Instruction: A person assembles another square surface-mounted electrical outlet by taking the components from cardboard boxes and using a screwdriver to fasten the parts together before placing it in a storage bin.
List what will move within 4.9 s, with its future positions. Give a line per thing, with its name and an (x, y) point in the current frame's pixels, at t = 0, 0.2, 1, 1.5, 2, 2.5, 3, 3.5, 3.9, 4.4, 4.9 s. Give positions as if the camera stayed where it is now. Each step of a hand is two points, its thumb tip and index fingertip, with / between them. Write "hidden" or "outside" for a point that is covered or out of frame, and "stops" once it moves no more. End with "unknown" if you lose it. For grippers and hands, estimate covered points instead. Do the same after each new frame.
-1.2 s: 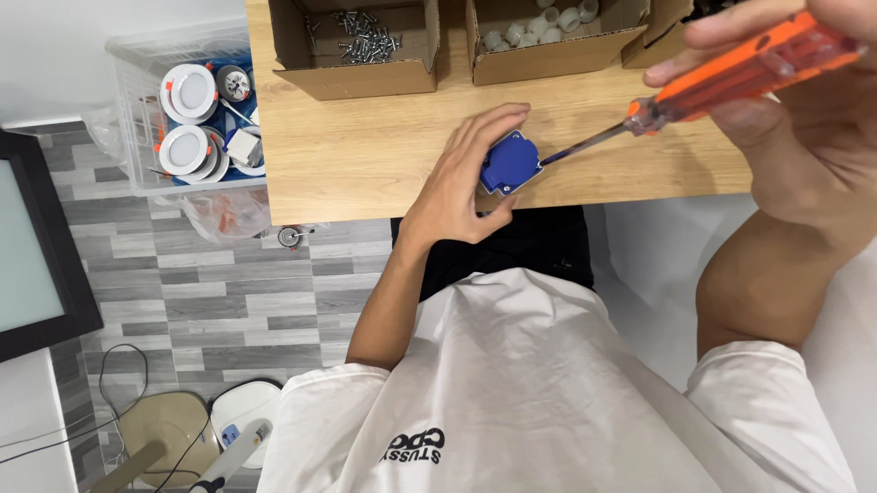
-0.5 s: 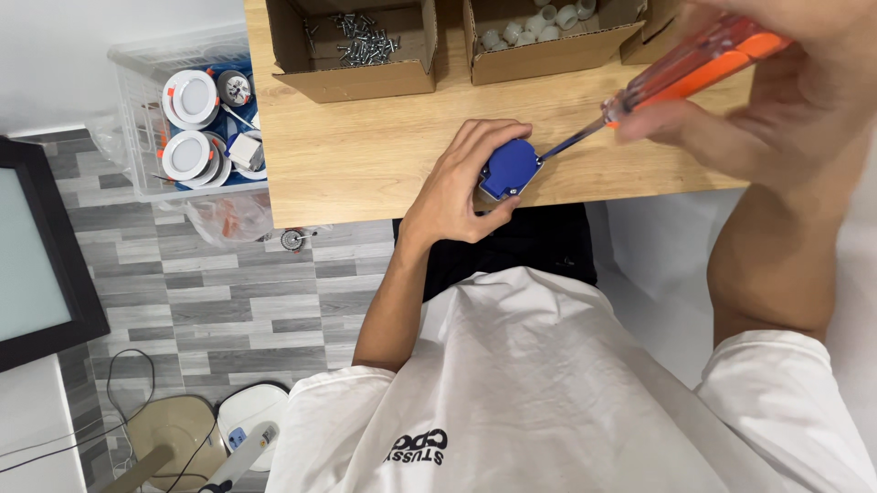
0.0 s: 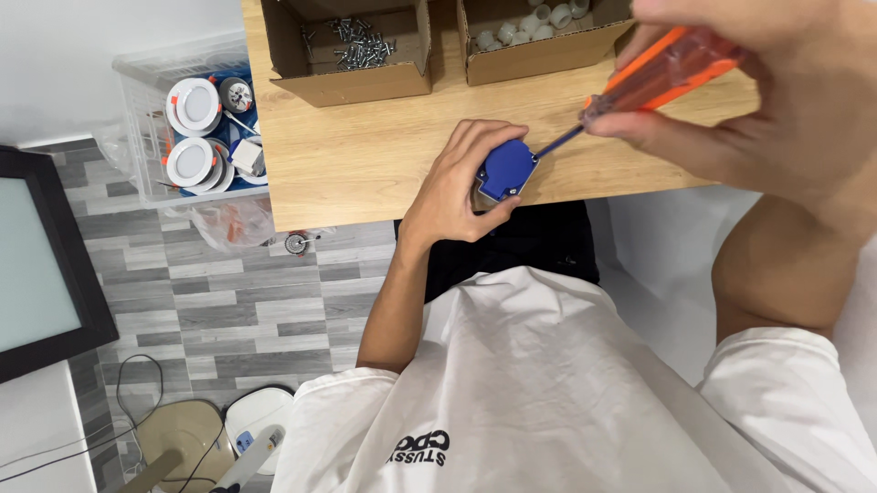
orange-handled screwdriver: (641, 90) (634, 93) (628, 89) (631, 105) (629, 99) (629, 122) (620, 111) (622, 110) (615, 114) (624, 110) (630, 115)
right hand: (600, 132)/(633, 10) (554, 113)/(636, 19) (560, 113)/(621, 13) (637, 123)/(619, 35) (550, 120)/(634, 33) (635, 129)/(605, 68) (529, 155)/(600, 53) (572, 148)/(596, 67) (543, 173)/(609, 50) (560, 145)/(604, 50) (584, 158)/(621, 46)

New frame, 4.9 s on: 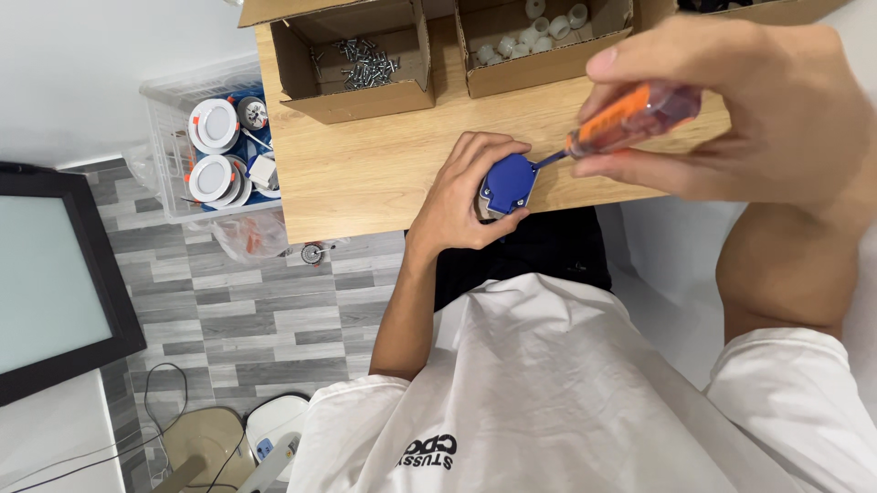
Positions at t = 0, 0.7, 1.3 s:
orange-handled screwdriver: (617, 126) (621, 143) (664, 32)
right hand: (576, 168)/(604, 61) (646, 143)/(621, 113) outside

